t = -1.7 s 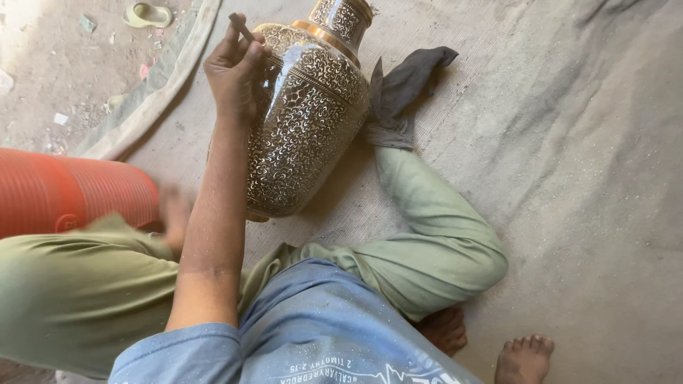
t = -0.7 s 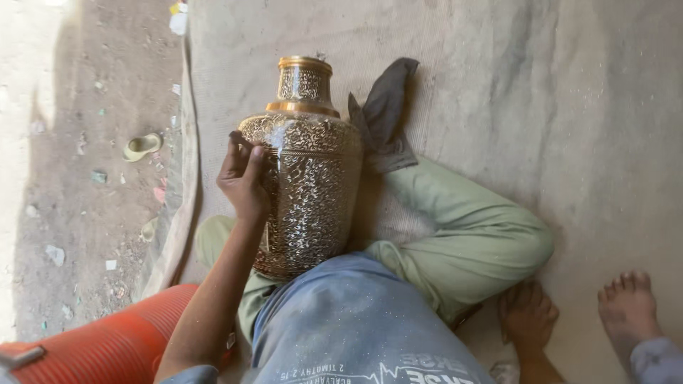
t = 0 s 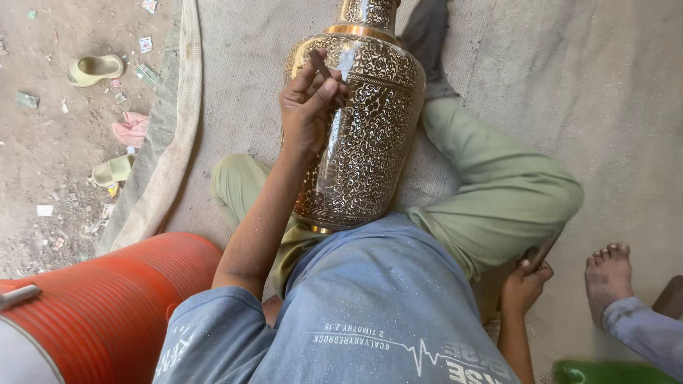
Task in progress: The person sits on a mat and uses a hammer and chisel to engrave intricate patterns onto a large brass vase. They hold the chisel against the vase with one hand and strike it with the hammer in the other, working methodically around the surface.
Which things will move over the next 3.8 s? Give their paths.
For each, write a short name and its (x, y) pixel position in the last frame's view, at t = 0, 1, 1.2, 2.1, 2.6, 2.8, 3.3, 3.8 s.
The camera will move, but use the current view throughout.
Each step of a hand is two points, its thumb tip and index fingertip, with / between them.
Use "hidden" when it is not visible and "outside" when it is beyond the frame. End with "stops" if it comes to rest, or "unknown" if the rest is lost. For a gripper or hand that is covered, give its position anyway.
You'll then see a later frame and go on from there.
small metal chisel: (321, 66) (365, 111) (364, 110) (361, 115) (344, 124) (350, 119) (345, 120) (342, 118)
wooden stick hammer: (544, 249) (425, 124) (418, 120) (432, 88) (407, 122) (408, 122) (399, 117) (401, 116)
left hand: (333, 85)/(324, 52) (362, 131)/(366, 112) (363, 129)/(367, 110) (357, 134)/(362, 116) (351, 129)/(358, 123) (347, 134)/(355, 115) (337, 136)/(348, 114) (336, 137)/(346, 114)
right hand: (528, 251)/(545, 252) (434, 151)/(446, 129) (445, 128)/(444, 109) (432, 131)/(431, 103) (425, 134)/(427, 103) (421, 135)/(425, 106) (423, 146)/(417, 114) (416, 143)/(419, 123)

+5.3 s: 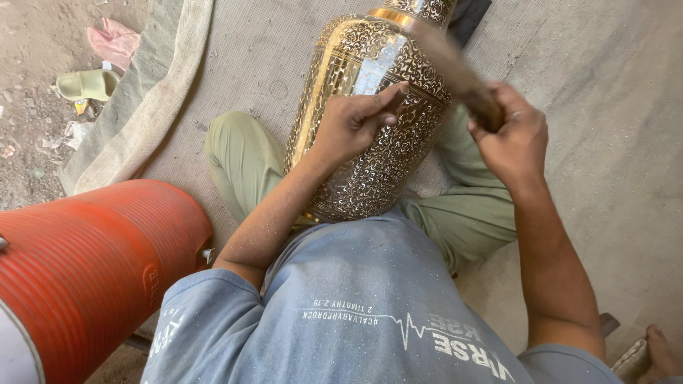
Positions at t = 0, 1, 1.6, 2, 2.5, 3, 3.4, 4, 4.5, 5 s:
small metal chisel: (401, 93) (403, 86) (408, 87) (410, 87) (403, 88) (296, 59) (285, 50) (275, 54) (273, 65) (365, 73)
wooden stick hammer: (463, 81) (457, 82) (485, 49) (486, 49) (461, 74) (421, 201) (421, 201) (421, 201) (421, 201) (434, 185)
left hand: (392, 108)/(407, 85) (398, 104)/(407, 81) (400, 106)/(410, 83) (400, 108)/(411, 82) (397, 107)/(407, 80) (313, 69)/(298, 35) (302, 58)/(288, 23) (292, 35)/(285, 8) (288, 53)/(281, 29) (369, 97)/(366, 59)
right hand: (468, 123)/(471, 95) (468, 103)/(475, 71) (466, 105)/(468, 76) (466, 101)/(474, 69) (454, 110)/(468, 74) (444, 212)/(454, 184) outside (479, 51)/(485, 35) (462, 79)/(473, 67) (425, 180)/(425, 171)

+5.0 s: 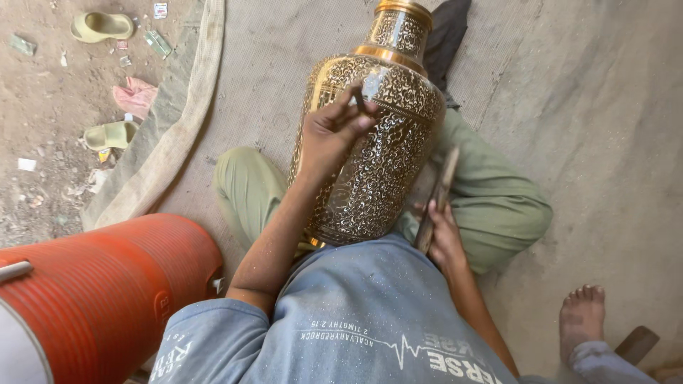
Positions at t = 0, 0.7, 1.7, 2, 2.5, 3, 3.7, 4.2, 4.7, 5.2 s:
small metal chisel: (360, 99) (382, 108) (378, 112) (380, 111) (385, 110) (388, 105) (331, 97) (370, 105) (379, 110) (376, 107)
wooden stick hammer: (438, 199) (467, 67) (424, 85) (426, 93) (422, 98) (447, 93) (457, 84) (444, 93) (409, 71) (391, 36)
left hand: (365, 121)/(359, 87) (388, 129)/(388, 100) (381, 127)/(385, 107) (379, 125)/(386, 105) (385, 124)/(391, 104) (392, 122)/(392, 97) (346, 111)/(331, 82) (380, 120)/(378, 99) (383, 118)/(384, 95) (381, 118)/(379, 93)
right hand: (429, 197)/(429, 189) (462, 125)/(474, 94) (455, 118)/(445, 95) (448, 120)/(448, 99) (458, 115)/(455, 113) (480, 104)/(472, 83) (475, 126)/(491, 105) (467, 133)/(480, 109) (464, 85)/(452, 57) (460, 87)/(445, 65)

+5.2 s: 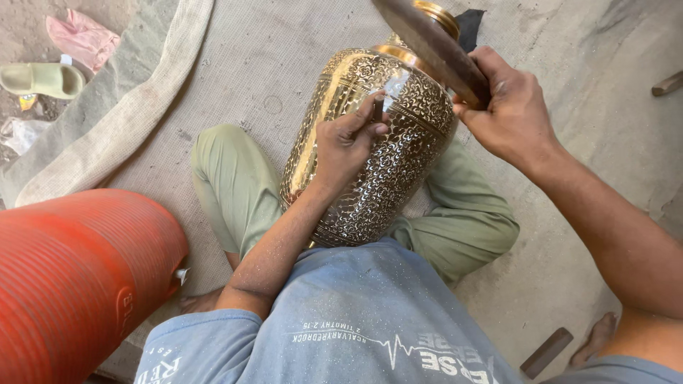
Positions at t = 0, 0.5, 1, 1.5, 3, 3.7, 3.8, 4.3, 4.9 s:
small metal chisel: (378, 109) (370, 111) (374, 109) (384, 111) (385, 105) (355, 111) (355, 113) (347, 112) (339, 112)
wooden stick hammer: (443, 55) (440, 98) (428, 72) (444, 99) (433, 74) (415, 54) (414, 92) (388, 70) (389, 77)
left hand: (379, 121)/(384, 96) (375, 120)/(381, 106) (377, 122)/(380, 100) (388, 117)/(397, 110) (392, 120)/(390, 90) (362, 124)/(361, 99) (361, 124)/(361, 101) (355, 126)/(347, 97) (347, 128)/(342, 98)
right hand: (465, 106)/(456, 82) (458, 108)/(448, 90) (453, 111)/(447, 86) (467, 108)/(461, 93) (462, 86)/(445, 60) (430, 95)/(420, 75) (433, 100)/(416, 83) (426, 107)/(412, 86) (425, 104)/(417, 86)

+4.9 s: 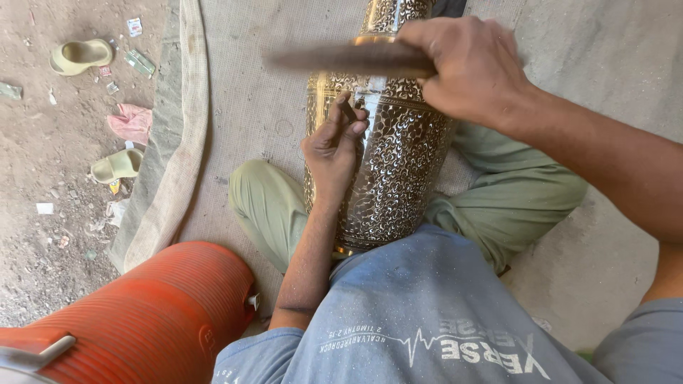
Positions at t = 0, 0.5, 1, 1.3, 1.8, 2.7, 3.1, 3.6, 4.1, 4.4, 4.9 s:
small metal chisel: (348, 111) (351, 110) (355, 103) (352, 103) (399, 99) (411, 109) (401, 109) stops
wooden stick hammer: (382, 60) (427, 65) (409, 12) (383, 26) (451, 125) (485, 97) (467, 104) (468, 117) (468, 106) (462, 121) (475, 119)
left hand: (361, 123)/(346, 97) (363, 120)/(350, 94) (367, 115)/(350, 88) (365, 115)/(350, 87) (387, 122)/(404, 94) (401, 127)/(418, 104) (393, 120)/(406, 106) (394, 121)/(400, 116) (393, 124)/(402, 112) (392, 125)/(404, 110) (391, 127)/(406, 108)
right hand: (430, 72)/(414, 57) (441, 70)/(428, 54) (418, 49)/(403, 28) (429, 56)/(416, 24) (450, 160)/(476, 132) (463, 147)/(482, 119) (462, 143)/(474, 118) (457, 144)/(474, 120) (461, 144)/(474, 119) (458, 147)/(477, 119) (454, 150)/(472, 126)

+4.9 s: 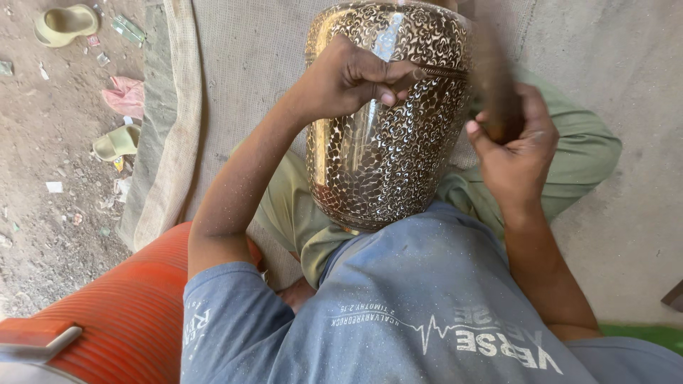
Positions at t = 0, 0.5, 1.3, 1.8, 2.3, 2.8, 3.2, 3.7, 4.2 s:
small metal chisel: (411, 78) (418, 78) (393, 60) (382, 62) (376, 59) (378, 66) (387, 67) (406, 50) (430, 56)
wooden stick hammer: (495, 83) (520, 63) (511, 27) (443, 43) (476, 37) (433, 52) (434, 49) (453, 32) (533, 8)
left hand: (400, 96)/(417, 73) (407, 99)/(427, 72) (390, 80)/(399, 65) (381, 80)/(387, 66) (375, 83)/(375, 83) (378, 76)/(383, 77) (386, 78)/(392, 77) (400, 77)/(407, 59) (416, 76)/(433, 46)
right hand: (470, 119)/(492, 92) (473, 100)/(503, 71) (473, 76)/(476, 42) (461, 69)/(461, 44) (459, 76)/(460, 50) (462, 69)/(459, 47) (461, 66)/(464, 43) (479, 70)/(478, 54) (480, 68)/(502, 45)

